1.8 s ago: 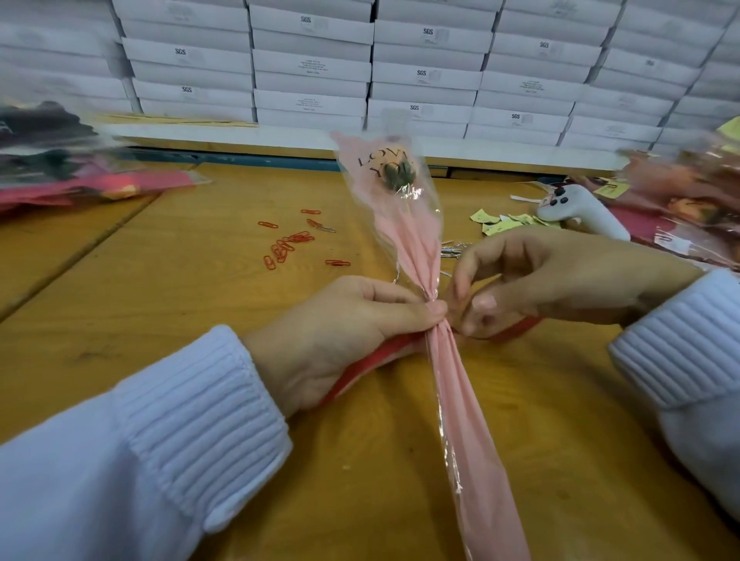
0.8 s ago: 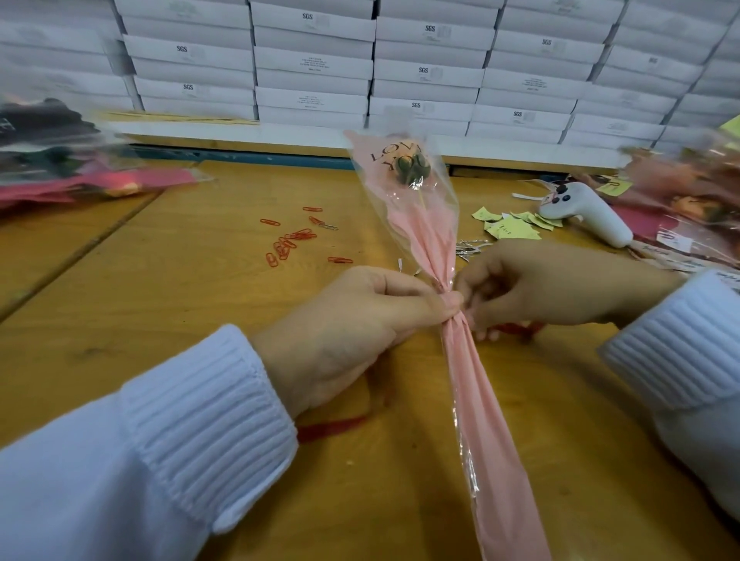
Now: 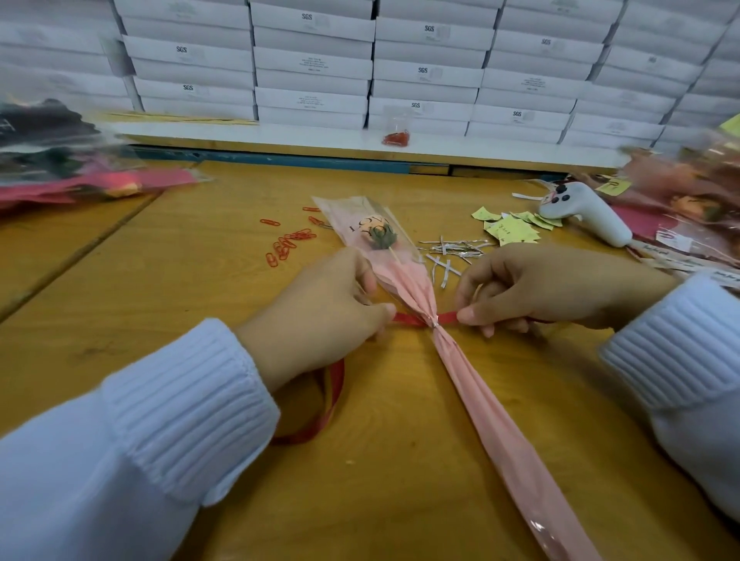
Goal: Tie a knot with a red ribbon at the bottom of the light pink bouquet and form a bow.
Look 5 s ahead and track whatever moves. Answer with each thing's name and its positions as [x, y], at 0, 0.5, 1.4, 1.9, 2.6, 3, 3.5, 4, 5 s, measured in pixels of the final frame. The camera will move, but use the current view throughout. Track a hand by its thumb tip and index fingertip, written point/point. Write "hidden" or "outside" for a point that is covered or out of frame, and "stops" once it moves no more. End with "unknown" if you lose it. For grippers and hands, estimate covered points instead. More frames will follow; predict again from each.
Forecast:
light pink wrapped rose bouquet: [437, 329] [437, 329] [437, 329] [437, 329] [437, 329] [437, 329] [426, 345] [389, 342] [329, 355]
red ribbon: [416, 319] [412, 314] [409, 308] [436, 313] [390, 297] [393, 280] [430, 260] [407, 291] [423, 306]
left hand: [400, 297]/[381, 294] [379, 286]/[380, 291] [404, 310]/[414, 302] [394, 292]/[386, 312] [389, 289]/[426, 295] [414, 297]/[420, 306] [427, 306]/[431, 303] [404, 293]/[411, 302] [396, 312]/[393, 314]
right hand: [455, 318]/[457, 325] [460, 303]/[451, 302] [441, 309]/[431, 295] [440, 304]/[455, 326] [467, 287]/[434, 290] [437, 279]/[423, 289] [423, 265]/[406, 267] [408, 256]/[404, 272] [483, 295]/[495, 312]

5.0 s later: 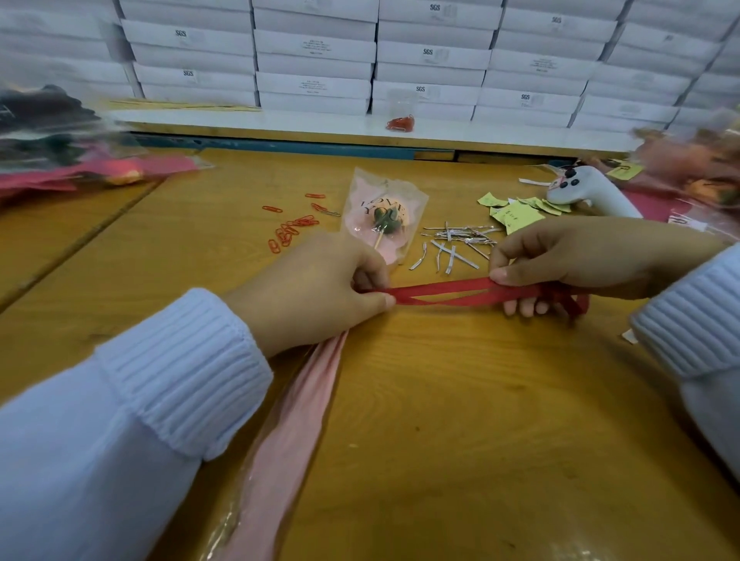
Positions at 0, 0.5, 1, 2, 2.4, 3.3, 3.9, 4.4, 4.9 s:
light pink wrapped rose bouquet: [332, 340] [330, 344] [330, 342] [332, 348] [333, 348] [332, 348] [348, 342] [376, 330] [375, 326]
red ribbon: [428, 291] [420, 294] [431, 296] [435, 304] [435, 305] [431, 305] [407, 286] [413, 277] [421, 291]
left hand: [400, 298]/[397, 300] [400, 304]/[397, 304] [399, 295]/[396, 302] [399, 303]/[391, 306] [401, 304]/[389, 308] [402, 308]/[398, 306] [407, 298]/[400, 304] [420, 298]/[409, 283] [417, 296]/[420, 304]
right hand: [489, 280]/[501, 298] [511, 262]/[529, 274] [517, 273]/[520, 283] [504, 299]/[514, 306] [535, 303]/[546, 308] [517, 273]/[516, 276] [408, 282]/[423, 292] [418, 256]/[420, 274] [410, 271]/[399, 265]

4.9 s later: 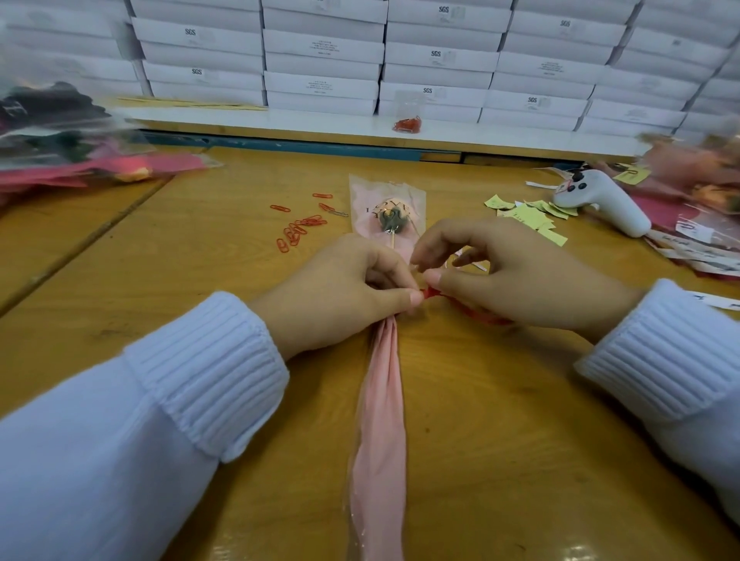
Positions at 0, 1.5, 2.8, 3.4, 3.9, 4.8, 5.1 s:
light pink wrapped rose bouquet: [386, 326] [415, 320] [425, 323] [422, 317] [417, 315] stops
red ribbon: [430, 293] [406, 271] [400, 270] [397, 267] [411, 290] [404, 291] [407, 295]
left hand: [426, 298]/[429, 305] [411, 292]/[428, 249] [420, 301]/[424, 251] [421, 295]/[416, 252] [414, 283]/[418, 264] [407, 277]/[410, 263] [409, 277]/[413, 265]
right hand: [419, 272]/[409, 266] [413, 285]/[419, 265] [414, 312]/[396, 296] [408, 293]/[397, 295] [409, 299]/[391, 280] [407, 287]/[410, 291] [409, 286]/[413, 285]

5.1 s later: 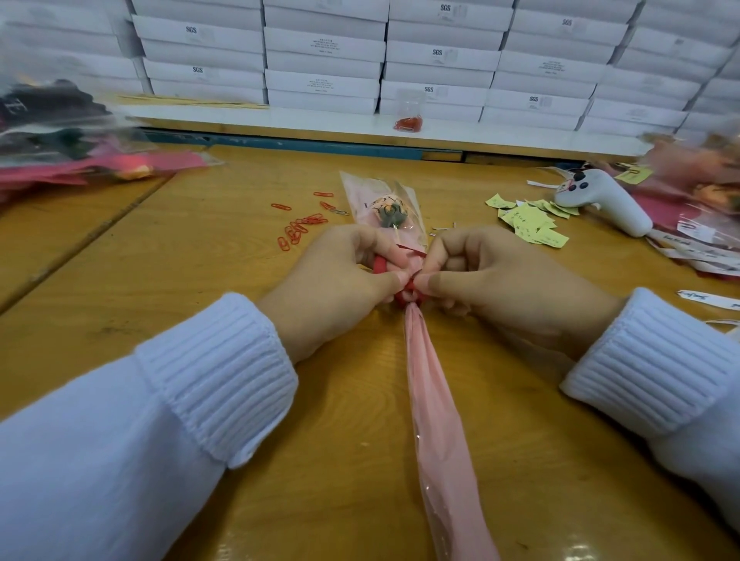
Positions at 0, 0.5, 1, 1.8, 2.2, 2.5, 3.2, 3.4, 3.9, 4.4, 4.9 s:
light pink wrapped rose bouquet: [414, 315] [418, 315] [415, 315] [420, 314] [420, 312] [420, 316] [421, 323] [423, 324] [425, 327] [429, 326] [436, 337]
red ribbon: [408, 294] [421, 290] [419, 294] [416, 290] [414, 291] [414, 300] [416, 306] [418, 310] [420, 313] [422, 313] [406, 350]
left hand: [411, 276]/[414, 263] [414, 275]/[416, 264] [402, 275]/[406, 264] [413, 289]/[416, 271] [403, 290]/[416, 277] [391, 289]/[407, 286] [428, 308]/[413, 303] [429, 313]/[417, 312] [413, 305]/[404, 316] [410, 315]/[412, 316] [481, 307]/[419, 374]
right hand: [410, 284]/[415, 284] [436, 276]/[433, 263] [485, 245]/[504, 266] [417, 277]/[419, 285] [419, 278]/[424, 289] [437, 296]/[442, 307] [426, 312]/[408, 301] [423, 317]/[413, 307] [428, 308]/[434, 318] [424, 305]/[436, 320] [426, 300]/[436, 317]

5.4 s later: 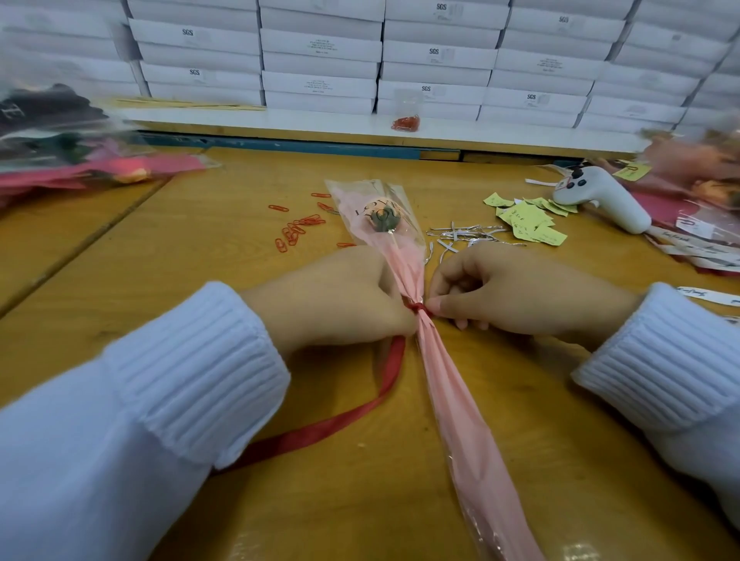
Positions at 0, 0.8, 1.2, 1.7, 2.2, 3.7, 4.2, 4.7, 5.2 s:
light pink wrapped rose bouquet: [423, 320] [422, 319] [413, 312] [414, 314] [402, 314] [421, 322] [413, 319] [402, 313] [408, 315]
red ribbon: [416, 307] [418, 304] [407, 296] [408, 298] [410, 302] [432, 291] [423, 289] [410, 287] [411, 284]
left hand: [417, 318]/[391, 328] [410, 297]/[396, 331] [361, 277]/[362, 288] [401, 254]/[377, 282] [412, 262]/[422, 279] [431, 295]/[432, 265] [421, 292]/[437, 289] [413, 269]/[416, 278] [411, 270]/[416, 280]
right hand: [420, 300]/[428, 317] [425, 297]/[430, 313] [423, 296]/[430, 312] [423, 299]/[425, 314] [420, 304]/[424, 315] [410, 275]/[411, 274] [424, 288]/[413, 292] [414, 296]/[404, 300] [416, 285]/[413, 292]

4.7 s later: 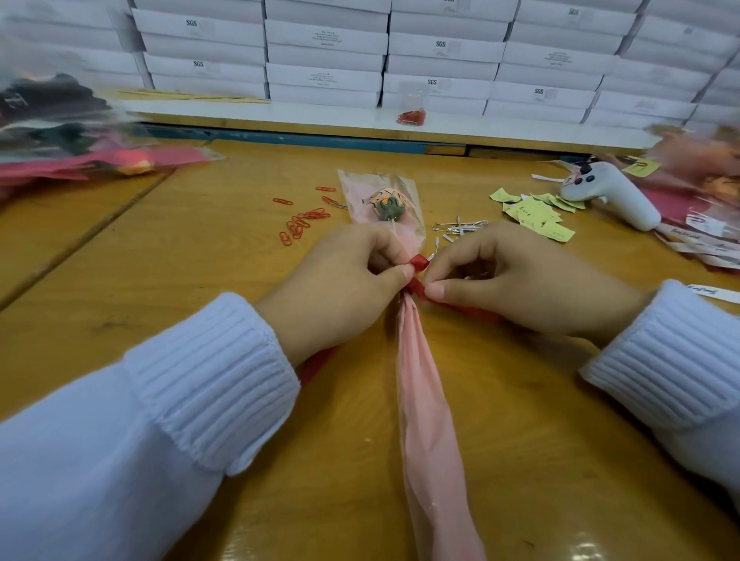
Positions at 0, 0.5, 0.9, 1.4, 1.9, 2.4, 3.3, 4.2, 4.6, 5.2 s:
light pink wrapped rose bouquet: [408, 308] [414, 309] [412, 307] [411, 306] [404, 305] [411, 314] [411, 316] [416, 323] [417, 324] [420, 318]
left hand: [420, 263]/[423, 273] [418, 264]/[422, 274] [414, 259]/[420, 272] [411, 257]/[414, 272] [407, 258]/[422, 274] [419, 267]/[431, 272] [404, 283]/[419, 285] [414, 282]/[419, 305] [411, 290]/[416, 309] [412, 283]/[414, 292]
right hand: [420, 290]/[410, 295] [423, 279]/[420, 286] [420, 265]/[431, 282] [416, 289]/[421, 286] [416, 280]/[416, 283] [402, 300]/[419, 249] [400, 303]/[412, 285] [399, 316]/[409, 289] [402, 317]/[409, 292] [409, 300]/[404, 296]

